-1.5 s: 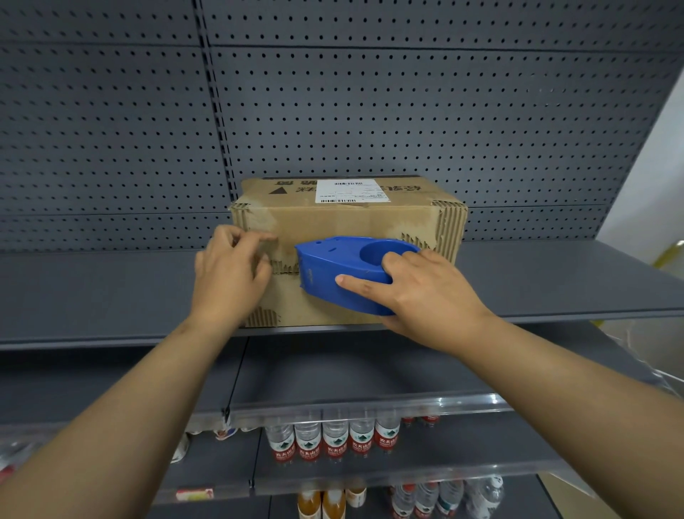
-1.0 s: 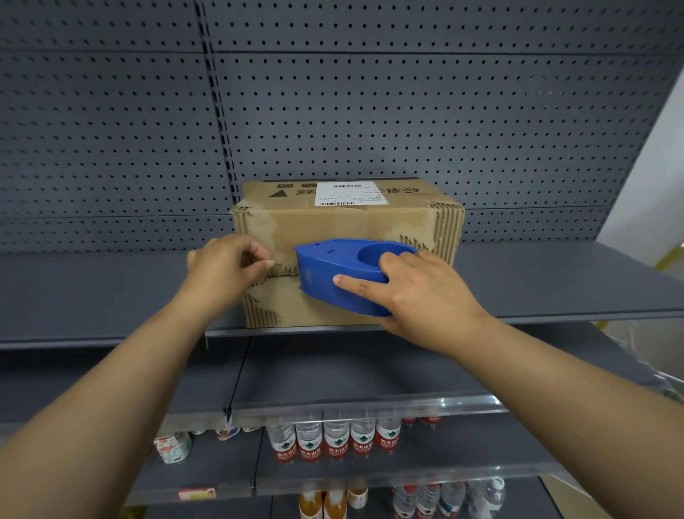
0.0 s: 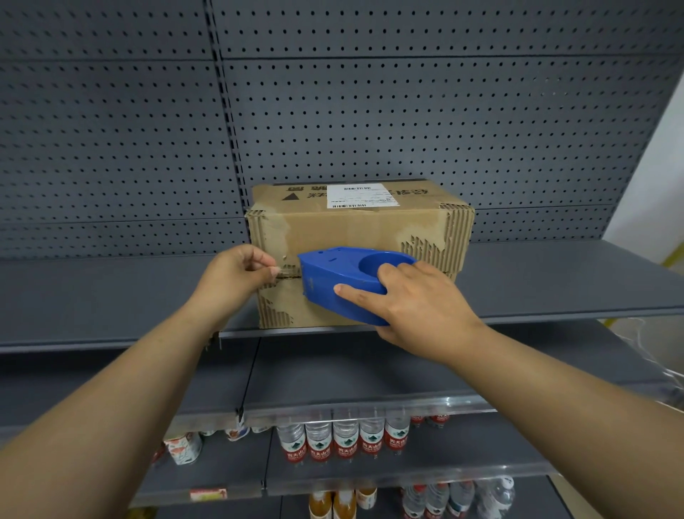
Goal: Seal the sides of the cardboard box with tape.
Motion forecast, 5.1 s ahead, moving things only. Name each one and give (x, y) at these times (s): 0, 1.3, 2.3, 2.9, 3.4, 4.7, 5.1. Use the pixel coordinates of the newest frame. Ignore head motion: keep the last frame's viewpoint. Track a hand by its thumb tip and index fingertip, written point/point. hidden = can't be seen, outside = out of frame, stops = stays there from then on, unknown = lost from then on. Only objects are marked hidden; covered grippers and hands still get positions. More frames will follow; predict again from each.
blue tape dispenser: (358, 284) (342, 285) (340, 281) (340, 279) (342, 285) (415, 278) (426, 280)
left hand: (278, 268)/(275, 267) (260, 272)/(257, 261) (253, 262)/(243, 255) (258, 264)/(257, 249) (254, 253)/(254, 243) (275, 241)/(257, 224) (277, 241)/(245, 220)
right hand: (387, 326)/(351, 283) (371, 326)/(334, 284) (366, 320)/(331, 276) (364, 317)/(331, 274) (365, 326)/(330, 282) (446, 318)/(411, 268) (462, 323)/(423, 279)

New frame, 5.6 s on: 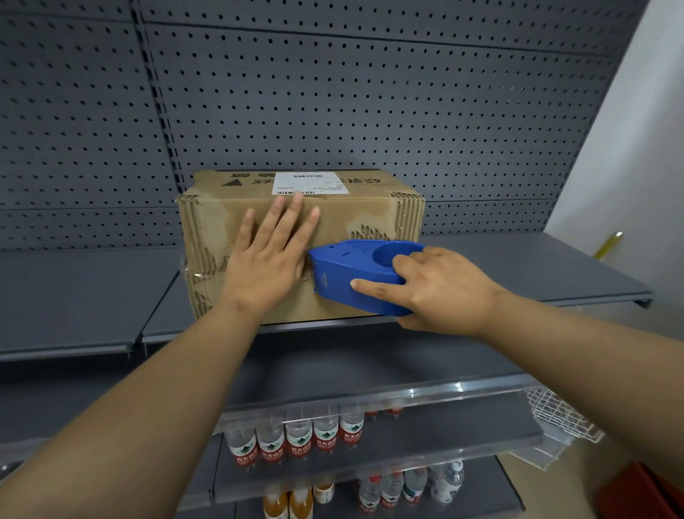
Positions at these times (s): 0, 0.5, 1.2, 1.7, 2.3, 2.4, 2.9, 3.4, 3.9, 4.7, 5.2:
blue tape dispenser: (369, 275) (370, 271) (382, 266) (441, 265) (460, 263) (459, 262) (455, 261) (462, 262) (464, 265) (468, 262) (456, 261)
left hand: (299, 243)/(310, 203) (309, 247)/(318, 212) (307, 246)/(318, 210) (306, 247)/(318, 213) (304, 246)/(319, 211) (314, 243)/(325, 203) (395, 258)/(400, 194) (393, 263)/(400, 204) (393, 263)/(400, 203) (395, 258)/(403, 203) (395, 251)/(404, 204)
right hand: (407, 320)/(366, 278) (403, 313)/(364, 269) (417, 304)/(381, 264) (474, 300)/(440, 264) (492, 300)/(458, 262) (489, 302)/(457, 262) (483, 299)/(452, 262) (495, 293)/(460, 264) (498, 296)/(464, 268) (499, 300)/(468, 263) (495, 301)/(454, 267)

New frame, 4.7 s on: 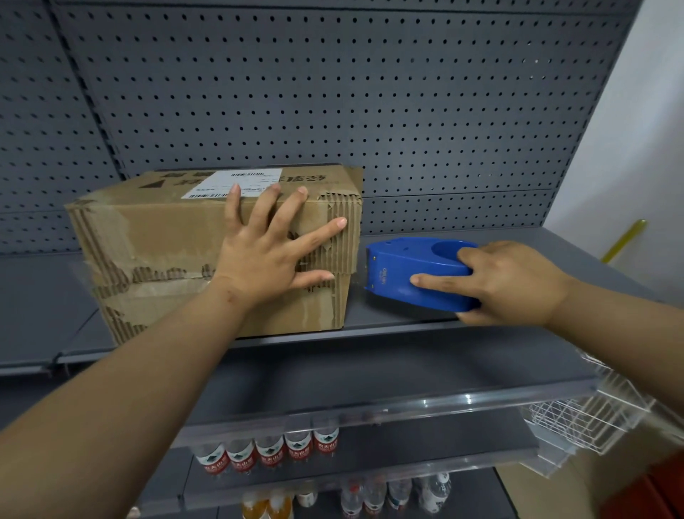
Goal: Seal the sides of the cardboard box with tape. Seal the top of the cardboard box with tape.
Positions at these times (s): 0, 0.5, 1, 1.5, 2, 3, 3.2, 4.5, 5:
blue tape dispenser: (423, 273) (412, 271) (410, 279) (411, 212) (403, 256) (410, 253) (420, 253) (418, 263) (418, 263)
left hand: (336, 269)/(338, 205) (335, 261)/(339, 207) (334, 261)/(338, 208) (334, 265)/(341, 211) (344, 267)/(346, 259) (356, 278)/(353, 264) (360, 290)/(362, 249) (93, 267)/(64, 241) (86, 264)/(84, 242)
right hand: (461, 317)/(418, 276) (455, 319)/(406, 278) (450, 335)/(398, 287) (435, 254)/(397, 207) (401, 283)/(391, 233) (404, 253)/(414, 220) (391, 241)/(404, 210) (320, 252)/(360, 235) (309, 255)/(360, 238)

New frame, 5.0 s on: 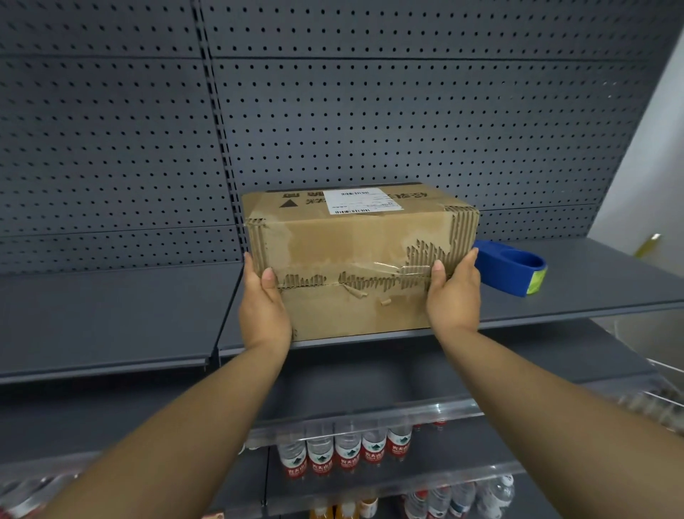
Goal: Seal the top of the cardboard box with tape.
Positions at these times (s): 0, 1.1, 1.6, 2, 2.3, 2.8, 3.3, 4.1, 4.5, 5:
blue tape dispenser: (509, 268) (509, 268) (509, 268) (509, 268) (509, 268) (509, 268) (509, 268) (505, 258) (500, 258) (517, 110)
left hand: (263, 267)/(249, 249) (293, 255)/(236, 221) (365, 268)/(360, 217) (359, 254)/(358, 211) (358, 256)/(359, 213) (355, 255)/(356, 212) (354, 258)/(356, 217) (371, 238)/(350, 211) (374, 238)/(351, 215) (367, 181)/(354, 178)
right hand: (440, 258)/(479, 243) (438, 256)/(478, 238) (372, 271)/(383, 228) (370, 269)/(382, 227) (374, 238)/(391, 196) (398, 236)/(417, 191) (407, 236)/(421, 192) (488, 264)/(502, 252) (504, 265)/(499, 241) (502, 130)/(519, 83)

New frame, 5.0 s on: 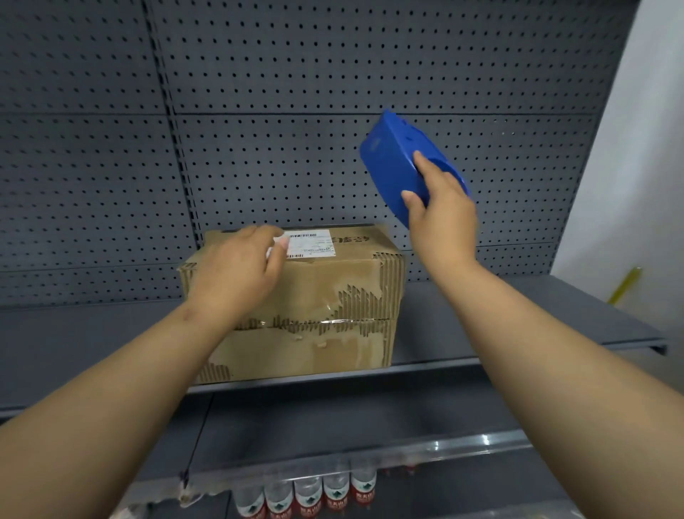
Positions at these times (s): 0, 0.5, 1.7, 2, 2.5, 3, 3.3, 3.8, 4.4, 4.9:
blue tape dispenser: (411, 171) (286, 235) (551, 518) (510, 451) (445, 344) (448, 335) (431, 341) (424, 338) (425, 339) (439, 311)
left hand: (284, 231)/(280, 226) (214, 134)/(249, 143) (371, 237)/(373, 270) (386, 265)/(393, 275) (418, 242)/(416, 249) (409, 226)/(408, 232) (403, 240)/(398, 243) (396, 245)/(394, 244) (406, 245)/(391, 258) (403, 244)/(402, 230)
right hand: (410, 186)/(422, 145) (308, 263)/(313, 209) (495, 469)/(501, 363) (490, 446)/(506, 351) (426, 337)/(434, 356) (434, 325)/(439, 354) (420, 334)/(426, 360) (415, 333)/(419, 355) (415, 333)/(421, 355) (424, 307)/(427, 341)

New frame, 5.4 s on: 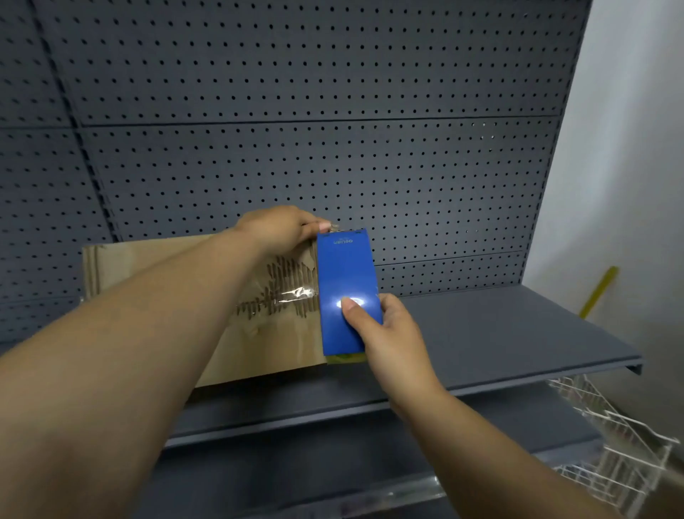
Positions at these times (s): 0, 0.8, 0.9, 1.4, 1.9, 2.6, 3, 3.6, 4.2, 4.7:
brown cardboard box: (212, 310) (212, 302) (212, 303) (215, 301) (217, 304) (215, 307) (218, 303) (218, 301) stops
blue tape dispenser: (349, 294) (342, 309) (343, 313) (348, 344) (348, 345) (349, 348) (356, 389) (354, 388) (363, 427) (364, 427)
left hand: (329, 224)/(327, 230) (329, 212)/(307, 233) (328, 212)/(305, 235) (325, 215)/(315, 207) (326, 266)/(349, 243) (329, 267)/(350, 245) (330, 265)/(349, 244) (336, 290)/(352, 268) stops
right hand: (345, 297)/(350, 302) (341, 294)/(344, 316) (344, 300)/(348, 326) (348, 321)/(355, 351) (346, 317)/(354, 344) (347, 326)/(356, 350) (358, 368)/(366, 394) (346, 355)/(368, 394) (360, 406)/(375, 443) (363, 407)/(372, 438)

